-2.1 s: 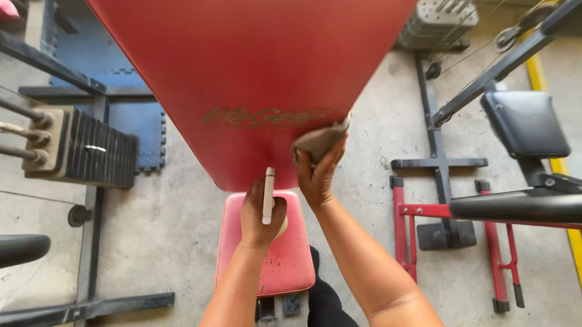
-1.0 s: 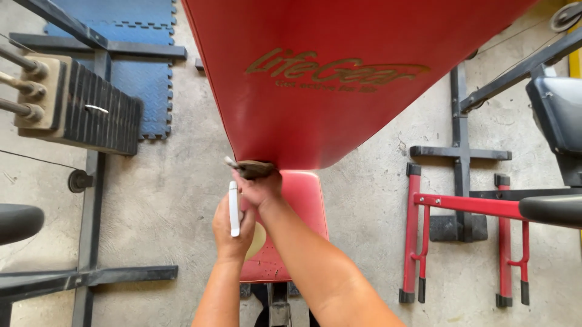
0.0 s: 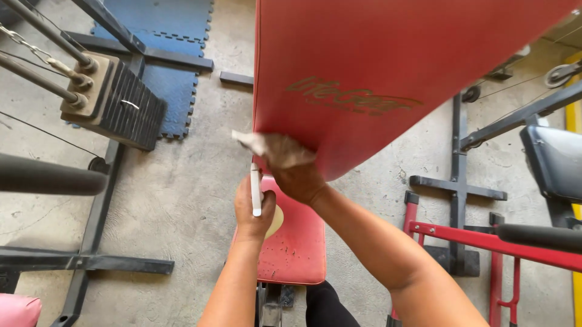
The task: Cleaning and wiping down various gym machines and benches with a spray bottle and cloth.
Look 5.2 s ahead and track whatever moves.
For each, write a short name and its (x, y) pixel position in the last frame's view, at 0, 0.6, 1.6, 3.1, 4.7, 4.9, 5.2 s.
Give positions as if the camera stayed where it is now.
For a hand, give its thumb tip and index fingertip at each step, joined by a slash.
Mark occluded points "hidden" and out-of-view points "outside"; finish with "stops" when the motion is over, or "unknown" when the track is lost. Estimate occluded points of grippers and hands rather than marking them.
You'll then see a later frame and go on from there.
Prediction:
yellow spray bottle with white trigger: (264, 209) (299, 192) (284, 225) (271, 229) (432, 80) (419, 83) (436, 64)
gray cleaning cloth with white edge: (277, 149) (310, 133) (320, 163) (283, 68) hidden hidden hidden
left hand: (266, 192)/(260, 173) (306, 180)/(305, 144) (291, 211)/(286, 192) (281, 208)/(277, 184) outside (476, 13)/outside outside
right hand: (270, 154)/(261, 136) (315, 153)/(301, 132) (341, 179)/(324, 162) (307, 102)/(279, 83) unknown

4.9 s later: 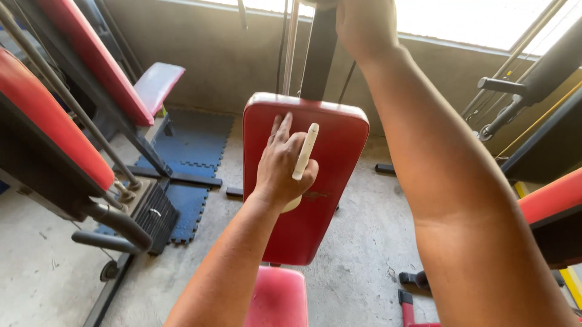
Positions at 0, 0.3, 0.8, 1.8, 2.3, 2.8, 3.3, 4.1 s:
yellow spray bottle with white trigger: (295, 180) (300, 174) (299, 169) (303, 112) (298, 162) (194, 287) outside outside
gray cleaning cloth with white edge: (318, 3) (309, 71) (326, 5) hidden outside outside outside outside
left hand: (305, 159)/(305, 138) (308, 155)/(309, 140) (308, 149)/(309, 138) (321, 55)/(321, 15) (320, 95)/(330, 45) (200, 228)/(235, 136) (86, 281)/(136, 180) outside
right hand: (344, 0)/(342, 4) (325, 87)/(309, 75) (353, 10)/(341, 4) outside outside outside outside outside

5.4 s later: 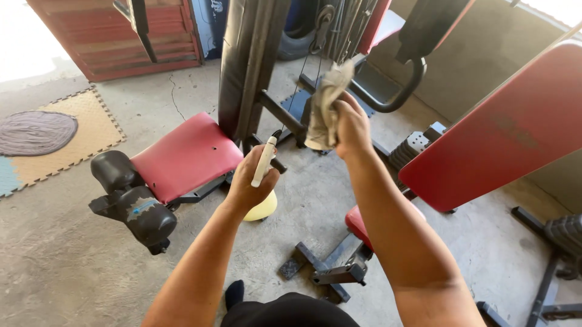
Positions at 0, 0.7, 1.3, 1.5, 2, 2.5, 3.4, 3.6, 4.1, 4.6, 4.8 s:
yellow spray bottle with white trigger: (262, 186) (222, 166) (231, 155) (229, 160) (234, 172) (221, 184) (213, 143) (210, 142) (207, 140) (195, 150) (187, 152)
gray cleaning cloth with white edge: (327, 107) (265, 104) (269, 107) (272, 108) (265, 104) (306, 184) (262, 142) (273, 153) (285, 167) (242, 153) (246, 168)
left hand: (273, 172)/(274, 151) (235, 152)/(240, 135) (244, 143)/(250, 125) (242, 146)/(247, 130) (246, 157)/(250, 139) (234, 171)/(241, 154) (224, 139)/(236, 126) (221, 139)/(235, 130) (217, 137)/(233, 128) (208, 149)/(220, 135) (201, 151)/(214, 138)
right hand: (336, 104)/(330, 91) (254, 110)/(273, 107) (261, 114)/(273, 106) (276, 126)/(283, 99) (267, 111)/(269, 85) (309, 171)/(314, 161) (252, 150)/(264, 148) (263, 157)/(276, 149) (277, 175)/(285, 161) (235, 146)/(248, 148) (243, 161)/(250, 163)

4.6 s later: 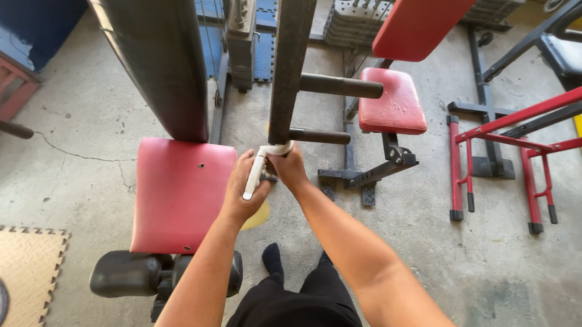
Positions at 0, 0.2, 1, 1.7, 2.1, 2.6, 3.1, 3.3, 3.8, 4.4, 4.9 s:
yellow spray bottle with white trigger: (254, 195) (249, 205) (257, 184) (248, 162) (259, 153) (282, 111) (295, 70) (290, 68) (296, 98) (253, 131) (254, 111)
gray cleaning cloth with white edge: (276, 154) (279, 162) (292, 74) outside outside outside outside outside outside (307, 59) outside
left hand: (264, 183)/(262, 159) (259, 191)/(259, 168) (263, 166)/(259, 140) (258, 142)/(256, 105) (272, 132)/(273, 91) (298, 86)/(299, 32) (305, 44)/outside (300, 42)/outside (300, 71)/(290, 23) (265, 108)/(260, 67) (270, 87)/(271, 36)
right hand: (265, 153)/(275, 145) (272, 159)/(276, 155) (277, 108)/(266, 78) outside (292, 7)/outside outside outside outside unknown

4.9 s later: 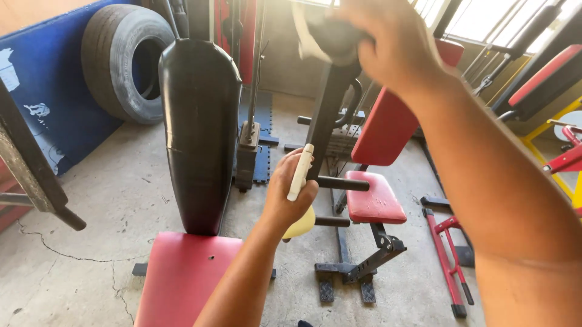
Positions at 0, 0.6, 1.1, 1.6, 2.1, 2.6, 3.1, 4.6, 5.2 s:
yellow spray bottle with white trigger: (298, 198) (261, 228) (242, 271) (221, 315) outside outside outside outside outside
gray cleaning cloth with white edge: (329, 35) (313, 91) (283, 209) (304, 261) outside outside outside outside outside
left hand: (309, 184)/(309, 157) (269, 214)/(266, 190) (251, 257)/(247, 234) (229, 297)/(221, 275) outside outside outside outside outside
right hand: (369, 57)/(337, 35) (314, 103)/(323, 96) (282, 227)/(288, 224) (304, 275)/(302, 275) (274, 326)/(271, 326) outside outside outside outside

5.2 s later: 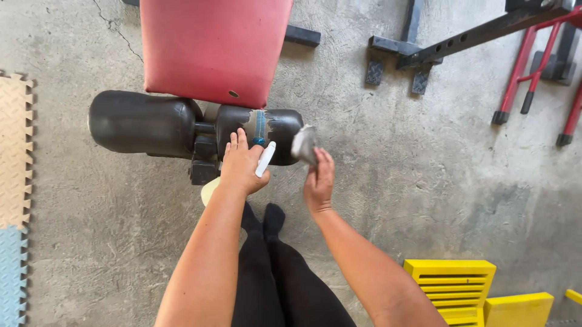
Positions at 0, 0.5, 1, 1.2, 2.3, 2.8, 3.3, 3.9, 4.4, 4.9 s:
yellow spray bottle with white trigger: (241, 175) (236, 174) (224, 190) (185, 212) (148, 217) (143, 218) (154, 224) (186, 209) (174, 216) (72, 184)
gray cleaning cloth with white edge: (306, 145) (287, 101) (291, 158) (286, 160) (200, 169) (221, 154) (186, 136) (181, 137) (149, 108) (87, 95)
left hand: (263, 171)/(260, 155) (259, 169)/(253, 156) (245, 192)/(249, 168) (205, 212)/(210, 186) (165, 210)/(170, 187) (158, 211)/(158, 188) (164, 216)/(162, 192) (193, 199)/(184, 177) (179, 204)/(170, 184) (83, 171)/(72, 151)
right hand: (307, 167)/(305, 150) (287, 109)/(291, 106) (282, 183)/(281, 169) (276, 168)/(280, 163) (195, 195)/(193, 189) (203, 175)/(206, 167) (196, 157)/(198, 132) (201, 150)/(202, 136) (162, 125)/(161, 98) (69, 118)/(74, 89)

